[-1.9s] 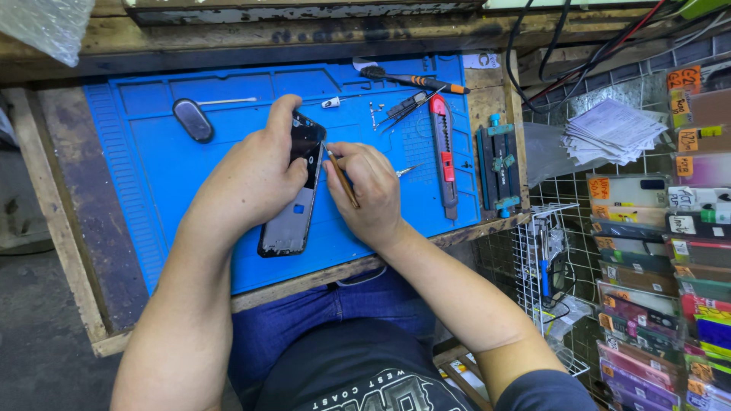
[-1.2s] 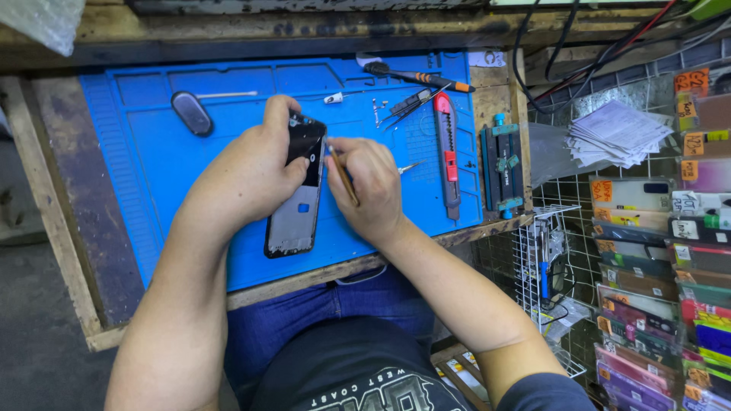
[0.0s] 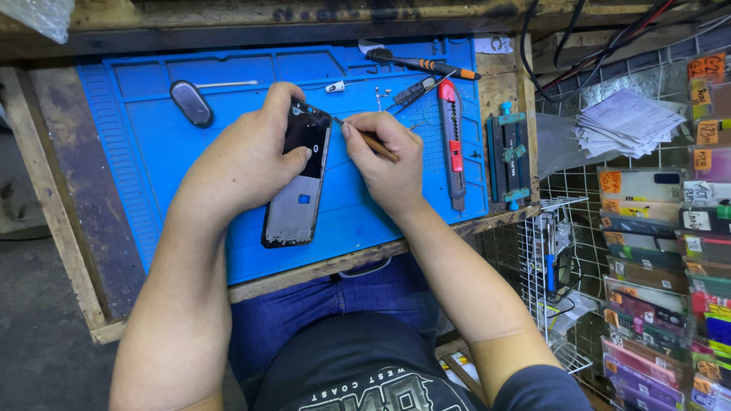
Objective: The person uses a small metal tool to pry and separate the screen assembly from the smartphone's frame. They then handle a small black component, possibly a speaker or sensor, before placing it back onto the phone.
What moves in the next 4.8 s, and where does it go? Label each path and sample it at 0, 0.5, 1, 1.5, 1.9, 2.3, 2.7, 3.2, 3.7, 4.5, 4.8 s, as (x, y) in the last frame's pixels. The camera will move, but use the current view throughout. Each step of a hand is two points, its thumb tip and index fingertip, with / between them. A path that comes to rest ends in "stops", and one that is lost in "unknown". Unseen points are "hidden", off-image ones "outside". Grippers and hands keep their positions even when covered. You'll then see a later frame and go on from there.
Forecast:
black smartphone frame: (298, 177) (300, 181) (299, 181) (300, 191) stops
brown-handled metal pry tool: (370, 142) (366, 145) (366, 144) (363, 150) (362, 156) (363, 160) (361, 164) (364, 156) (365, 154) (364, 160) (365, 161)
right hand: (347, 128)/(351, 128) (340, 134)/(345, 133) (339, 135)/(342, 131) (338, 139)/(341, 134) (335, 146)/(339, 142) (336, 152)/(340, 147) (335, 156)/(339, 154) (338, 147)/(340, 143) (338, 147)/(341, 142) (336, 153)/(340, 151) (338, 154)/(340, 154)

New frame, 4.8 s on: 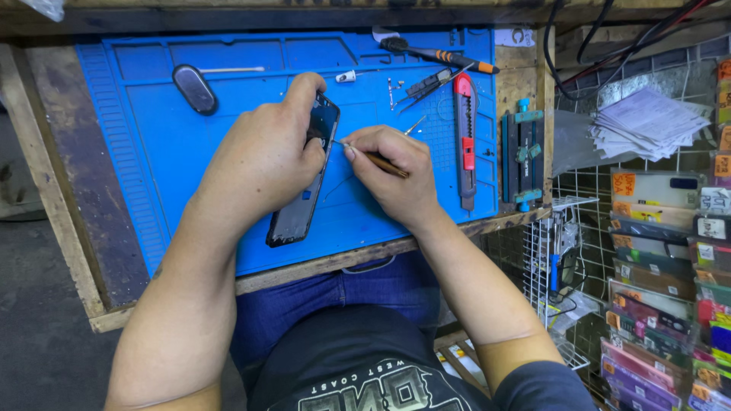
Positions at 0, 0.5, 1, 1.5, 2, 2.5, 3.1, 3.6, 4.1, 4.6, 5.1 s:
brown-handled metal pry tool: (378, 160) (375, 164) (370, 178) (364, 197) (366, 196) (379, 170) (376, 167) (373, 173) (370, 173) (380, 157) (374, 158)
right hand: (350, 152)/(352, 151) (346, 157)/(350, 155) (342, 172)/(346, 170) (336, 192)/(340, 192) (338, 193)/(341, 193) (352, 161)/(356, 155) (350, 160)/(351, 154) (345, 166)/(347, 163) (342, 168)/(346, 166) (353, 149)/(354, 141) (351, 150)/(351, 144)

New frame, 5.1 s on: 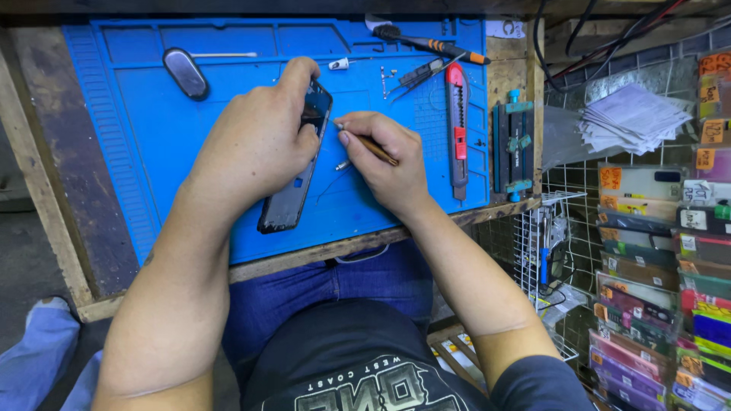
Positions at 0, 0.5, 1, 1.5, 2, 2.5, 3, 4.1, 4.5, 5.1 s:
black smartphone frame: (300, 175) (298, 174) (298, 175) (297, 174) (296, 172) (302, 139) (312, 130) (309, 127) stops
brown-handled metal pry tool: (369, 144) (366, 160) (363, 173) (360, 178) (354, 190) (384, 156) (370, 177) (351, 203) (346, 210) (350, 206)
left hand: (306, 127)/(307, 76) (304, 127)/(306, 71) (303, 131)/(304, 75) (303, 129)/(303, 74) (301, 130)/(305, 77) (308, 113)/(306, 46) (317, 102)/(313, 27) (320, 94)/(312, 26) (317, 93)/(308, 23) (316, 91)/(303, 18)
right hand: (346, 136)/(346, 130) (338, 154)/(341, 150) (334, 169)/(335, 165) (331, 172)/(335, 172) (327, 190)/(330, 188) (362, 146)/(365, 138) (343, 165)/(349, 157) (326, 190)/(332, 187) (323, 201)/(324, 196) (325, 194)/(327, 188)

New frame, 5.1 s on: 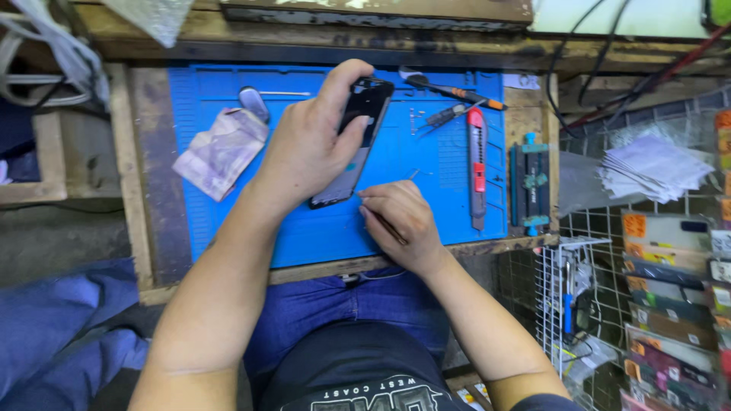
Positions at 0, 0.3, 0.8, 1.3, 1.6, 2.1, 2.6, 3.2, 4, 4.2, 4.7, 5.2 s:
black smartphone frame: (356, 148) (353, 135) (355, 125) (351, 120) (347, 121) (350, 123) (361, 136) (367, 139) (375, 147) (374, 148) (370, 152) (370, 154)
brown-handled metal pry tool: (384, 223) (393, 215) (407, 194) (407, 197) (416, 132) (407, 132) (424, 122) (435, 122) (431, 125) (429, 126) (425, 127) (423, 128)
left hand: (365, 124)/(363, 68) (360, 109)/(352, 50) (362, 102)/(345, 41) (355, 92)/(332, 34) (350, 88)/(325, 40) (352, 89)/(329, 47) (357, 97)/(350, 69) (365, 95)/(363, 75) (377, 106)/(378, 100) (379, 110)/(376, 102) (373, 114)/(370, 107) (370, 115)/(369, 105)
right hand: (362, 211)/(366, 205) (371, 204)/(372, 197) (385, 184)/(394, 173) (389, 184)/(392, 171) (398, 121)/(402, 103) (388, 123)/(390, 104) (403, 112)/(406, 90) (413, 105)/(409, 95) (411, 113)/(402, 107) (406, 115)/(399, 109) (402, 116)/(394, 110) (400, 118)/(392, 110)

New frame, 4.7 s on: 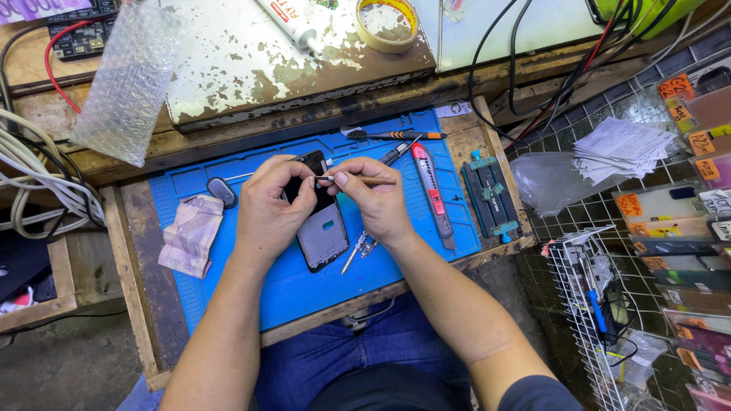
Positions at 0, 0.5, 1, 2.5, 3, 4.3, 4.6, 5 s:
black smartphone frame: (318, 211) (318, 213) (318, 212) (319, 207) (327, 198) (331, 192) (323, 210) (306, 198)
brown-handled metal pry tool: (361, 179) (360, 180) (360, 179) (384, 162) (367, 166) (373, 161) (364, 172) (349, 194)
left hand: (312, 181)/(307, 176) (310, 182)/(306, 175) (309, 179)/(305, 174) (311, 177)/(307, 175) (304, 182)/(302, 178) (276, 163)/(254, 136) (305, 183)/(303, 164) (283, 168)/(280, 147)
right hand: (338, 175)/(332, 173) (338, 178)/(331, 173) (338, 176)/(331, 172) (373, 152)/(364, 146) (343, 166)/(344, 150) (347, 160)/(347, 143) (344, 169)/(336, 150) (333, 189)/(329, 171)

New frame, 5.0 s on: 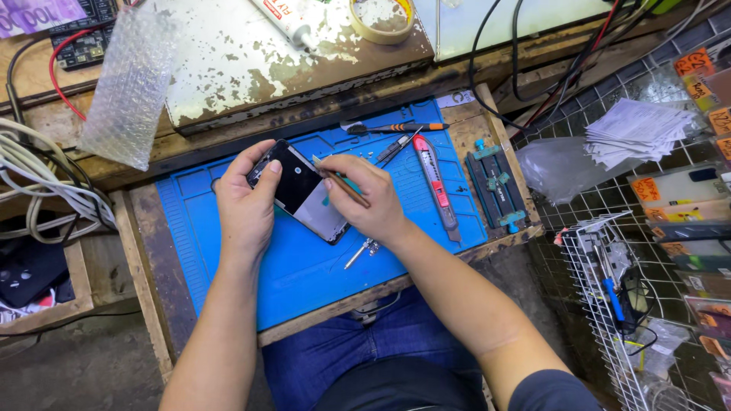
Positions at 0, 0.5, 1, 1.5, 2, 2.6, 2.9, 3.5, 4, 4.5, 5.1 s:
black smartphone frame: (303, 192) (305, 195) (308, 198) (313, 200) stops
left hand: (278, 163)/(274, 142) (284, 167)/(280, 145) (292, 171)/(289, 150) (298, 174)/(297, 153) stops

